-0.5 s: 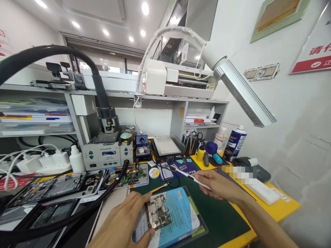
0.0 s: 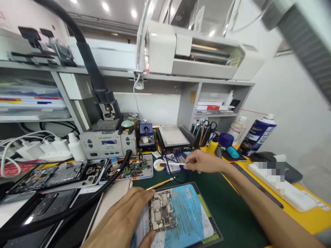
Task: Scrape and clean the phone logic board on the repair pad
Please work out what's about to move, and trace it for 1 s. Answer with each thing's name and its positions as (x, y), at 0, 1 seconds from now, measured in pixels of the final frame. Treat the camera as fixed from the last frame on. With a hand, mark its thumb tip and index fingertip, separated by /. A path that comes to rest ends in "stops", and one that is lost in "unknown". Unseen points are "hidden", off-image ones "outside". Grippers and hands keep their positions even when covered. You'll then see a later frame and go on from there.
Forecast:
white toothbrush: (178, 164) (170, 162)
right hand: (183, 167)/(186, 167) (172, 174)/(171, 179)

